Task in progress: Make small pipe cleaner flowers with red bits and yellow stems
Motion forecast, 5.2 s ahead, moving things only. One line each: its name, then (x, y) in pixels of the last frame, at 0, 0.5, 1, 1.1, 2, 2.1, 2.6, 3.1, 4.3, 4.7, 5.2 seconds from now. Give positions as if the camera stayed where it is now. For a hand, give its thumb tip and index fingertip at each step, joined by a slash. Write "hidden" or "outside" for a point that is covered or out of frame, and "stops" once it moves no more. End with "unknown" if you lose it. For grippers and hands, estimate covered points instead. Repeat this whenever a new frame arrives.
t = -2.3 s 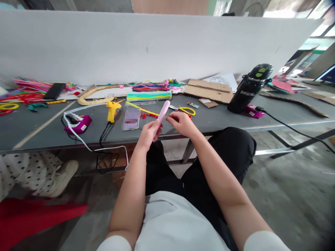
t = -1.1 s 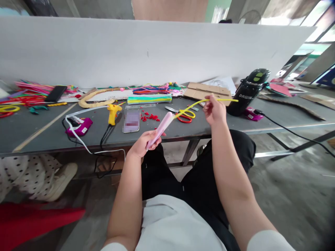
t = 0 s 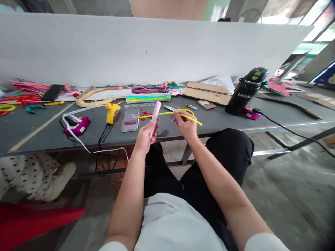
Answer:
pink mini hair straightener: (154, 119) (149, 117) (147, 116) (155, 116) (135, 116) (142, 116) (157, 116) (144, 114) (141, 116) (161, 117) (149, 115)
yellow pipe cleaner: (167, 114) (176, 111) (191, 102) (182, 105) (205, 101) (202, 101) (167, 113) (182, 107) (202, 103) (175, 107) (177, 109)
left hand: (154, 122)/(158, 128) (149, 119)/(153, 126) (147, 119)/(153, 123) (154, 120)/(160, 124) (136, 117)/(141, 124) (142, 117)/(147, 124) (157, 119)/(160, 127) (144, 115)/(147, 123) (141, 116)/(146, 124) (161, 120)/(164, 126) (149, 116)/(152, 124)
right hand: (176, 112)/(174, 116) (183, 108)/(181, 114) (203, 99)/(196, 108) (190, 103)/(186, 111) (210, 98)/(205, 107) (210, 98)/(204, 106) (175, 112)/(173, 118) (192, 103)/(189, 111) (208, 98)/(202, 108) (183, 105)/(179, 113) (188, 105)/(185, 114)

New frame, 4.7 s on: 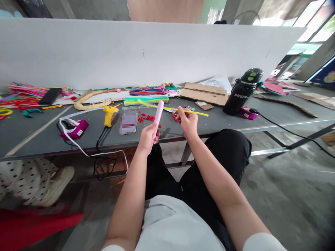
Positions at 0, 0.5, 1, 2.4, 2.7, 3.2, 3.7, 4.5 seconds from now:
pink mini hair straightener: (158, 119) (146, 117) (158, 119) (140, 118) (136, 117) (152, 117) (128, 116) (136, 117)
yellow pipe cleaner: (172, 109) (174, 111) (176, 108) (193, 102) (194, 109) (175, 135) (168, 124) (176, 98)
left hand: (158, 122)/(161, 128) (145, 118)/(149, 126) (158, 122)/(161, 128) (139, 120)/(149, 123) (135, 119)/(145, 121) (150, 121)/(160, 122) (127, 118)/(138, 118) (132, 119)/(146, 120)
right hand: (180, 107)/(176, 115) (184, 107)/(182, 116) (185, 106)/(180, 114) (203, 98)/(197, 107) (209, 97)/(199, 106) (160, 126)/(163, 135) (178, 124)/(178, 126) (210, 97)/(206, 100)

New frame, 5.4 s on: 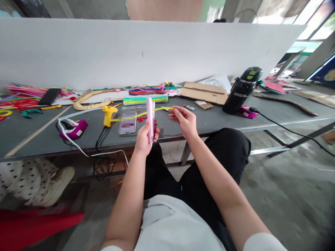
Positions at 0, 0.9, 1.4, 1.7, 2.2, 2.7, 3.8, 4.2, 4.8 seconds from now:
pink mini hair straightener: (150, 119) (155, 119) (134, 117) (130, 117) (150, 118) (159, 122) (126, 116) (125, 120) (134, 115)
yellow pipe cleaner: (142, 114) (146, 117) (163, 106) (192, 79) (149, 106) (162, 87) (175, 98) (173, 94) (162, 94)
left hand: (149, 120)/(157, 124) (155, 121)/(158, 130) (133, 117)/(140, 125) (128, 116)/(137, 122) (149, 119)/(157, 124) (157, 123)/(163, 130) (122, 118)/(131, 124) (122, 119)/(134, 124) (132, 115)/(141, 119)
right hand: (176, 110)/(173, 108) (170, 115)/(169, 117) (196, 103)/(195, 107) (211, 100)/(210, 104) (184, 106)/(183, 110) (187, 106)/(186, 110) (203, 105)/(203, 108) (198, 105)/(197, 107) (182, 99)/(181, 100)

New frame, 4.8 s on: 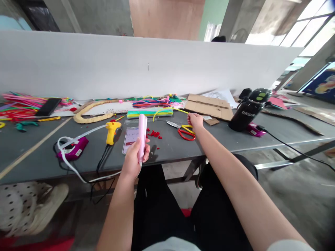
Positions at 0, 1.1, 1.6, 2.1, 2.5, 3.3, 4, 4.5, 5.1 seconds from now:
pink mini hair straightener: (142, 137) (86, 159) (87, 142) (93, 144) stops
yellow pipe cleaner: (169, 109) (174, 111) (171, 111) (170, 114) (176, 114) (187, 108) (198, 118) (194, 115) (188, 116)
left hand: (141, 138)/(149, 141) (89, 168)/(83, 169) (94, 144)/(87, 148) (112, 166)/(109, 161) (163, 131)/(160, 125) (169, 115)/(168, 122) (176, 124)/(173, 130) (174, 126)/(172, 132) (164, 114)/(163, 124)
right hand: (188, 115)/(188, 116) (194, 114)/(193, 117) (192, 114)/(191, 117) (192, 114)/(192, 119) (197, 113)/(197, 119) (207, 108)/(206, 114) (174, 120)/(175, 125) (201, 105)/(199, 111) (207, 108)/(202, 114)

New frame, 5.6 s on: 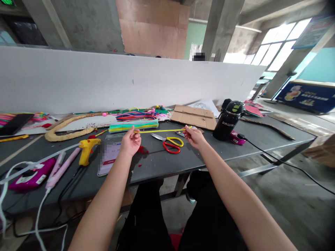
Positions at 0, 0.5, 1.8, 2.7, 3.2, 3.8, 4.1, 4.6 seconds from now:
left hand: (135, 126)/(131, 136) (131, 128)/(131, 127) (131, 130)/(132, 128) (130, 129)/(132, 128) (131, 129)/(132, 128) (128, 129)/(128, 131) (130, 128)/(130, 131) (132, 128)/(133, 129)
right hand: (185, 126)/(183, 129) (184, 125)/(185, 129) (188, 122)/(188, 122) (188, 117)/(187, 120) (187, 122)/(187, 121) (180, 120)/(183, 122) (182, 123)/(184, 123) (186, 121)/(186, 123)

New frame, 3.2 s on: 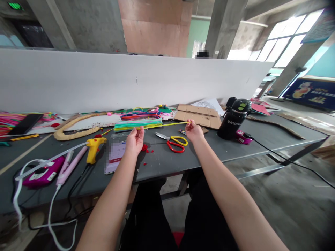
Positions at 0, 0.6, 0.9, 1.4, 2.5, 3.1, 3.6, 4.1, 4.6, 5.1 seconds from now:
yellow pipe cleaner: (164, 125) (161, 129) (162, 130) (164, 128) (159, 126) (160, 128) (162, 133) (162, 130) (166, 124) (170, 123)
clear plastic ruler: (122, 135) (122, 135) (122, 135) (122, 135) (122, 135) (122, 135) (122, 135) (122, 135) (134, 132) (134, 132)
left hand: (136, 129)/(137, 127) (133, 128)/(133, 130) (135, 127)/(135, 130) (137, 127)/(138, 128) (132, 127)/(129, 129) (131, 127)/(132, 128) (135, 124)/(137, 127) (136, 125)/(138, 127) (135, 128)/(132, 125) (138, 131)/(135, 127)
right hand: (191, 121)/(192, 120) (185, 119)/(188, 121) (186, 122)/(188, 122) (190, 120)/(191, 122) (187, 120)/(188, 120) (187, 121)/(186, 122) (184, 122)/(187, 116) (159, 131)/(160, 132) (169, 126)/(172, 132) (172, 126)/(173, 132)

